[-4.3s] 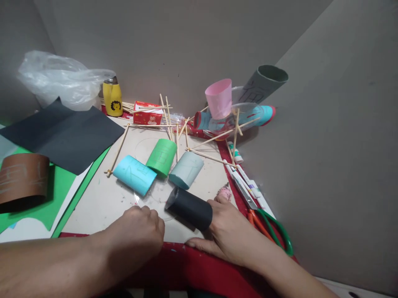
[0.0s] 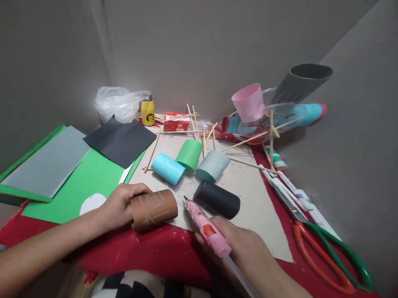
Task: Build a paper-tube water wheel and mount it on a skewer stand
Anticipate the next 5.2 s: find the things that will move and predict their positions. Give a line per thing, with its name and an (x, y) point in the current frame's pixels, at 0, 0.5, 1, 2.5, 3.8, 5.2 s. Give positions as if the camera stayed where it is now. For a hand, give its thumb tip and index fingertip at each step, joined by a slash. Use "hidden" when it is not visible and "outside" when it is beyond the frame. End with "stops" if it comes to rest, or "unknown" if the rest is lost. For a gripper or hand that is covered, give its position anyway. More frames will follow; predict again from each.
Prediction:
brown paper tube: (154, 210) (149, 203) (150, 205) (151, 208) (152, 208) (170, 210)
pink hot glue gun: (207, 229) (202, 221) (203, 223) (203, 235) (209, 236) (274, 216)
left hand: (147, 205)/(152, 202) (148, 201)/(150, 199) (147, 203)/(151, 200) (145, 202)/(150, 202) (143, 202)/(150, 203) (159, 210)/(172, 184)
right hand: (201, 232)/(208, 235) (202, 229)/(203, 229) (201, 229)/(205, 232) (201, 237)/(204, 247) (203, 249)/(191, 219) (272, 219)/(276, 222)

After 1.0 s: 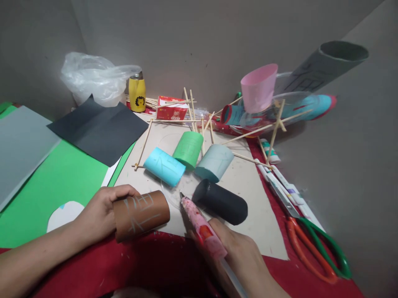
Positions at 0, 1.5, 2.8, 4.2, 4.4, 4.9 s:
brown paper tube: (142, 215) (143, 218) (144, 218) (169, 227) (176, 221) (181, 218)
pink hot glue gun: (202, 229) (205, 246) (211, 246) (277, 218) (270, 215) (258, 222)
left hand: (137, 214)/(142, 208) (134, 212)/(141, 210) (133, 211)/(141, 211) (153, 225)/(174, 195) (159, 219)/(180, 190) (157, 211)/(188, 195)
right hand: (200, 235)/(205, 239) (203, 249)/(205, 259) (203, 258)/(189, 225) (275, 221)/(275, 222) (265, 216)/(270, 214) (311, 233)/(291, 214)

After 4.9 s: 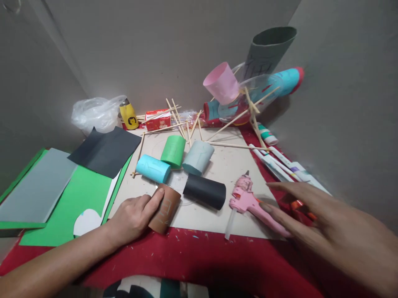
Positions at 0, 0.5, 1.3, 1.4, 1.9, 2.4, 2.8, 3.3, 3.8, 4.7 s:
brown paper tube: (165, 209) (170, 210) (173, 206) (172, 205) (171, 205) (165, 207) (166, 207) hidden hidden (166, 204)
left hand: (149, 207)/(164, 189) (155, 210)/(167, 193) (160, 210)/(165, 186) (160, 209)/(165, 185) (158, 211)/(160, 184) (131, 209)/(144, 189) (148, 204)/(155, 192) (175, 241)/(183, 208) (185, 234)/(189, 197) (160, 173)/(166, 161)
right hand: (269, 204)/(270, 193) (194, 168)/(185, 162) (177, 185)/(176, 190) (177, 185)/(174, 189) (196, 180)/(185, 174) (180, 209)/(165, 201) (181, 206)/(164, 199) (218, 191)/(201, 168) (197, 193)/(184, 174) (160, 149)/(158, 153)

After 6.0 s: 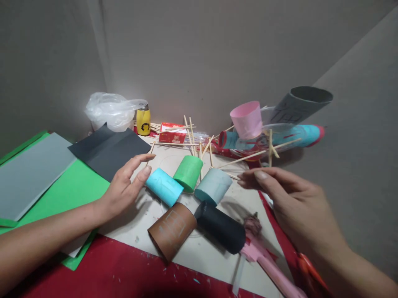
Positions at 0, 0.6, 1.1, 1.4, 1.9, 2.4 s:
brown paper tube: (172, 232) (172, 232) (172, 232) (174, 236) (169, 238) (156, 239)
wheel of coloured paper tubes on a clear disc: (189, 199) (189, 200) (188, 201) (189, 202) (188, 196) (186, 191)
left hand: (150, 167)/(156, 157) (132, 179)/(133, 174) (150, 206)/(152, 203) (161, 210)/(160, 210) (166, 205)/(160, 207) (158, 214)/(156, 202)
right hand: (251, 169)/(242, 175) (218, 204)/(224, 210) (212, 208)/(219, 211) (216, 209)/(220, 212) (215, 207)/(220, 208) (270, 208)/(252, 209)

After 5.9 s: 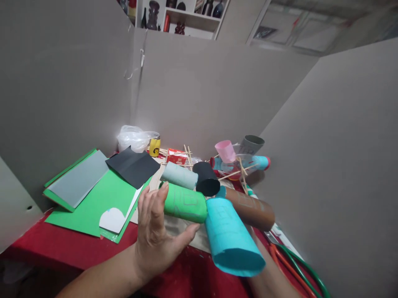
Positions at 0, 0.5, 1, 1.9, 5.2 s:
brown paper tube: (250, 209) (244, 206) (240, 203) (209, 210) (223, 241)
pink hot glue gun: (246, 237) (246, 237) (246, 237) (246, 237) (267, 235)
wheel of coloured paper tubes on a clear disc: (207, 198) (205, 187) (203, 179) (185, 184) (202, 211)
left hand: (192, 219)/(166, 188) (186, 220)/(155, 188) (179, 187)/(180, 190) (174, 192)/(175, 191) (162, 174)/(157, 177)

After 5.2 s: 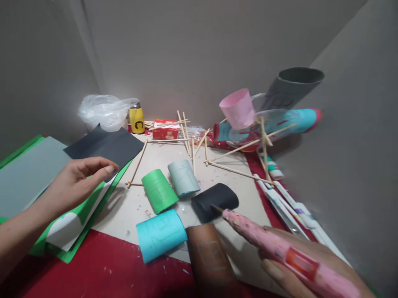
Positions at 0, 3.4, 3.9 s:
pink hot glue gun: (286, 252) (305, 251) (239, 202)
left hand: (116, 169)/(117, 171) (132, 184)/(133, 187) (132, 188)/(135, 192)
right hand: (258, 244)/(238, 225) (275, 238)/(241, 213) (218, 208)/(209, 190)

